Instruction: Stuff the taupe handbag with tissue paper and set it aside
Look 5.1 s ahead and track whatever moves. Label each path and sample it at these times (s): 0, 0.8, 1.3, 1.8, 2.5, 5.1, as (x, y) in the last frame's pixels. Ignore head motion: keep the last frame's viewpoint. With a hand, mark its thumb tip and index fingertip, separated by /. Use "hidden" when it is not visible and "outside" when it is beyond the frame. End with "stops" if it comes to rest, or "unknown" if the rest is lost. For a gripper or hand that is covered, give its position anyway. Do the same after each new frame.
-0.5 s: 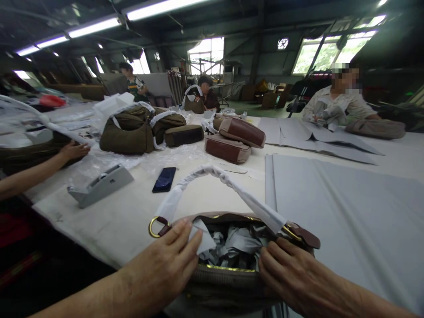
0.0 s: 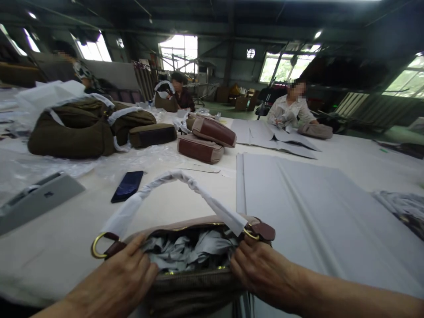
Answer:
taupe handbag with wrapped strap: (192, 269) (190, 263) (187, 257) (182, 243) (182, 250) (187, 244)
crumpled tissue paper stuffing: (191, 250) (205, 240) (204, 241) (185, 227) (186, 235) (156, 240)
left hand: (143, 272)/(142, 278) (186, 255)/(194, 237) (183, 245)/(201, 237) (165, 261)/(167, 254) (170, 259)/(167, 260) (229, 232)/(230, 240)
right hand: (243, 264)/(239, 263) (241, 259)/(236, 255) (240, 263)/(233, 254) (231, 243)/(228, 237) (231, 251)/(231, 250) (243, 218)/(246, 225)

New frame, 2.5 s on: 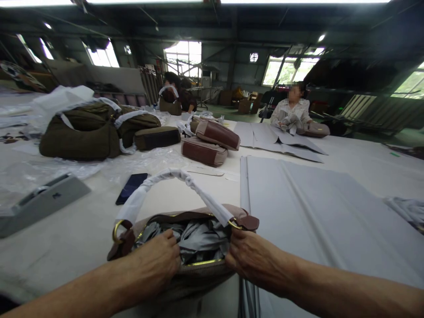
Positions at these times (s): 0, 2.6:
crumpled tissue paper stuffing: (191, 240) (161, 246)
left hand: (174, 265)/(171, 265) (235, 239)/(236, 248)
right hand: (237, 258)/(237, 258) (251, 225)/(253, 232)

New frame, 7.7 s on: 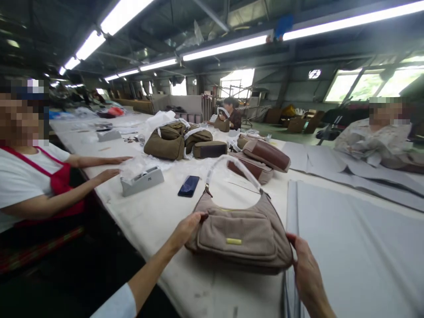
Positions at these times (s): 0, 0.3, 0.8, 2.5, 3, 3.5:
left hand: (199, 212)/(205, 211) (197, 200)/(197, 198) (205, 208)/(205, 206) unknown
right hand: (294, 243)/(285, 240) (286, 226)/(285, 215) (277, 231)/(276, 227) unknown

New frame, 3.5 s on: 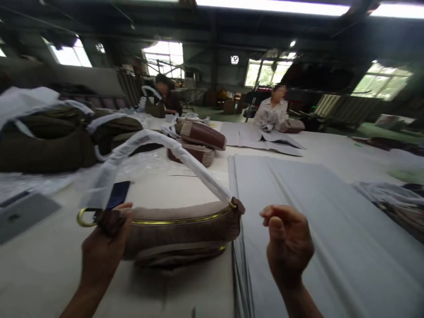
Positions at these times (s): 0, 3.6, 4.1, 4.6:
taupe handbag with wrapped strap: (176, 234) (167, 145) (173, 147) (177, 148)
left hand: (127, 218)/(126, 210) (160, 169)/(161, 165) (167, 169)/(159, 161) unknown

